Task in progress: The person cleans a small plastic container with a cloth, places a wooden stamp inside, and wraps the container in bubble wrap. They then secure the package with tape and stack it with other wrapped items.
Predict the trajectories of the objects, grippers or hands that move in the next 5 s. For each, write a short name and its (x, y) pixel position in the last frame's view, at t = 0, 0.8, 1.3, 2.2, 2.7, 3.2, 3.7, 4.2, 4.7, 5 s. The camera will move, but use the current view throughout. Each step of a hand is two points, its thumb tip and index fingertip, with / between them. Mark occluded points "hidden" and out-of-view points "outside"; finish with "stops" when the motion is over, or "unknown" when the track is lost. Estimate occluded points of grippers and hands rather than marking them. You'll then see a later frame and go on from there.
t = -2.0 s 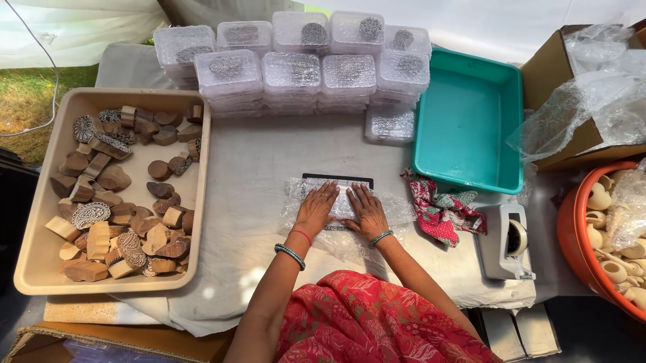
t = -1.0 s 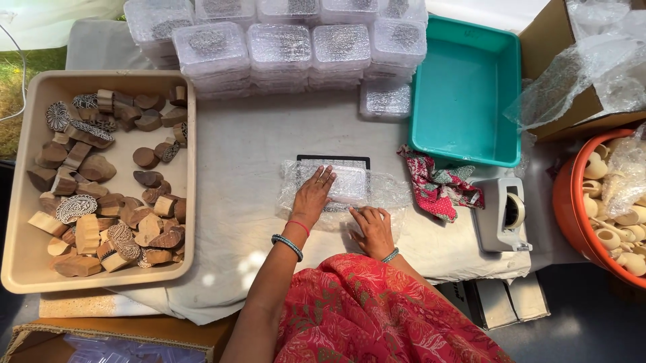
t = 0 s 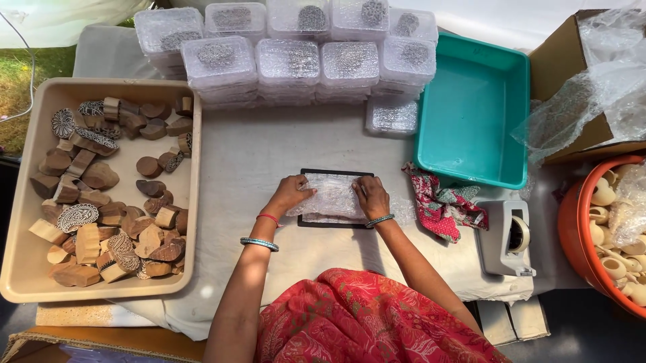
left hand: (316, 191)/(307, 185) (349, 222)/(347, 195) (348, 225)/(348, 196) (349, 221)/(350, 194) (349, 222)/(351, 194) (345, 220)/(348, 193) (339, 198)/(337, 176) (340, 214)/(339, 184) (352, 220)/(345, 184) (352, 217)/(345, 184)
right hand: (353, 184)/(359, 184) (354, 183)/(359, 183) (370, 202)/(371, 190) (358, 181)/(360, 180) (352, 179)/(357, 180) (357, 186)/(356, 178) (347, 196)/(350, 179) (347, 196)/(351, 180) (348, 202)/(360, 178) (364, 214)/(377, 190)

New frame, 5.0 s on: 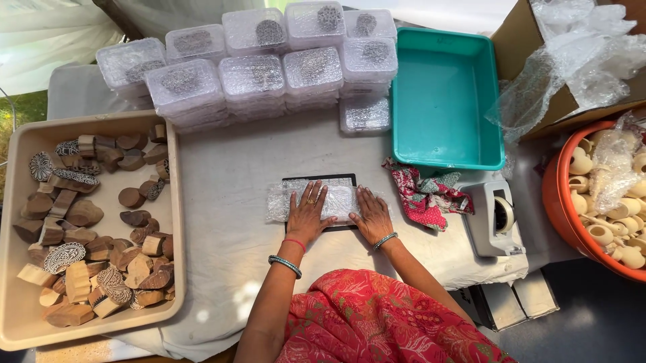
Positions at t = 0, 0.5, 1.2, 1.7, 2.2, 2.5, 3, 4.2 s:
left hand: (337, 218)/(326, 186) (336, 217)/(325, 186) (335, 218)/(325, 185) (334, 215)/(322, 184) (321, 202)/(316, 176) (318, 198)/(314, 177) (270, 211)/(257, 196) (288, 190)/(284, 190)
right hand: (349, 213)/(359, 188) (380, 231)/(387, 215) (351, 202)/(355, 184) (349, 195)/(356, 181) (352, 196)/(354, 192) (356, 194)/(358, 176) (340, 200)/(343, 180) (298, 206)/(297, 199)

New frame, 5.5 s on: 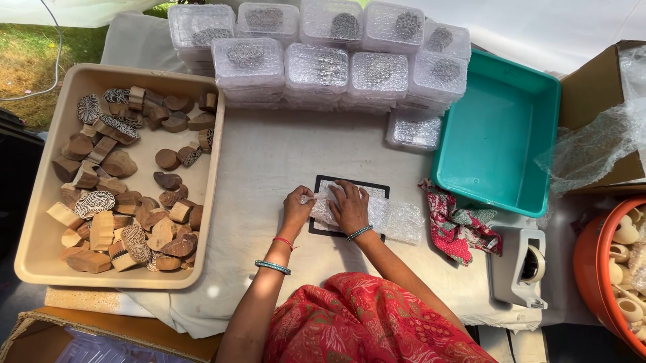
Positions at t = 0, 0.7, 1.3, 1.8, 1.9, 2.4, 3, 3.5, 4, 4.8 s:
small plastic container in bubble wrap: (355, 212) (366, 215) (372, 212) (365, 211) (366, 211) (366, 213) (372, 212) (372, 210) (375, 211) (367, 209)
left hand: (316, 201)/(312, 197) (321, 198)/(321, 193) (349, 199)/(348, 197) (322, 198)/(325, 192) (323, 203)/(322, 191) (352, 217)/(350, 192) (352, 219)/(355, 193) (359, 220)/(354, 193) (356, 214)/(358, 194) (350, 212)/(359, 193)
right hand: (329, 203)/(331, 187) (340, 222)/(338, 201) (353, 212)/(356, 196) (354, 205)/(357, 199) (355, 205)/(358, 200) (361, 211)/(361, 195) (358, 222)/(357, 199) (364, 220)/(358, 206) (363, 216)/(366, 199) (390, 209)/(390, 200)

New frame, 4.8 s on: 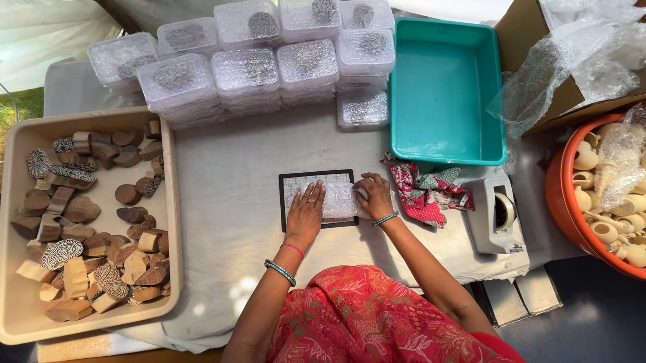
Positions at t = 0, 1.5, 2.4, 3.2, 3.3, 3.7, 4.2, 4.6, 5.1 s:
right hand: (357, 196)/(355, 187) (356, 189)/(355, 180) (365, 210)/(358, 193) (356, 207)/(365, 181) (357, 207)/(367, 187) (363, 197)/(364, 179) (348, 197)/(355, 186) (341, 205)/(344, 190) (329, 209)/(333, 193)

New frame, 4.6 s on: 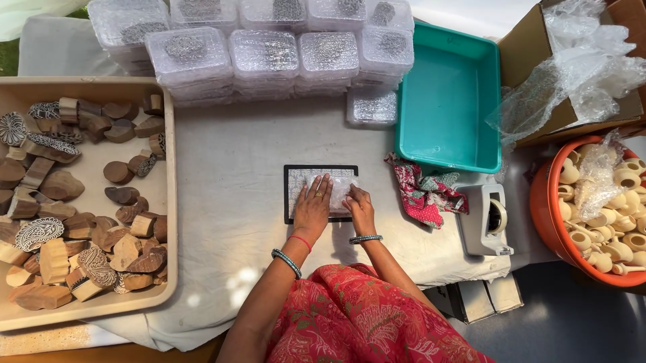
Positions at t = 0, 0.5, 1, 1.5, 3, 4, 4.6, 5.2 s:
right hand: (348, 199)/(350, 184) (334, 202)/(338, 187) (349, 200)/(352, 181) (337, 198)/(342, 179) (338, 204)/(336, 185) (338, 199)/(342, 173) (340, 202)/(337, 182) (484, 235)/(486, 230)

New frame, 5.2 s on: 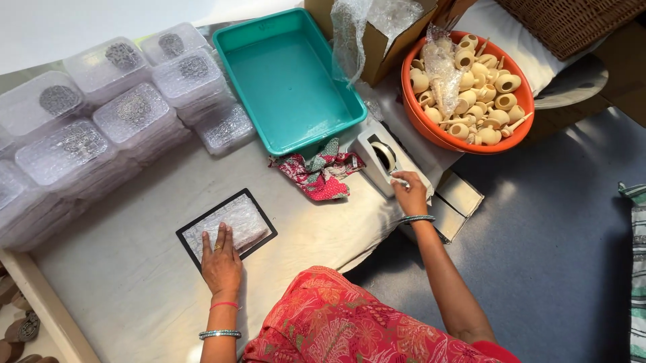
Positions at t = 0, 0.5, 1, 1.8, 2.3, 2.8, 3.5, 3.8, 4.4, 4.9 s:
strip of clear tape: hidden (407, 176) (415, 172) (409, 187) (418, 193) (234, 219) stops
right hand: (390, 182)/(390, 176) (406, 173)/(408, 174) (415, 167)/(417, 171) (410, 189)/(413, 193) (416, 198)/(425, 202) (236, 219)/(246, 218) (229, 219)/(239, 217) (229, 220)/(238, 216) (234, 223)/(242, 215) (238, 221)/(249, 211)

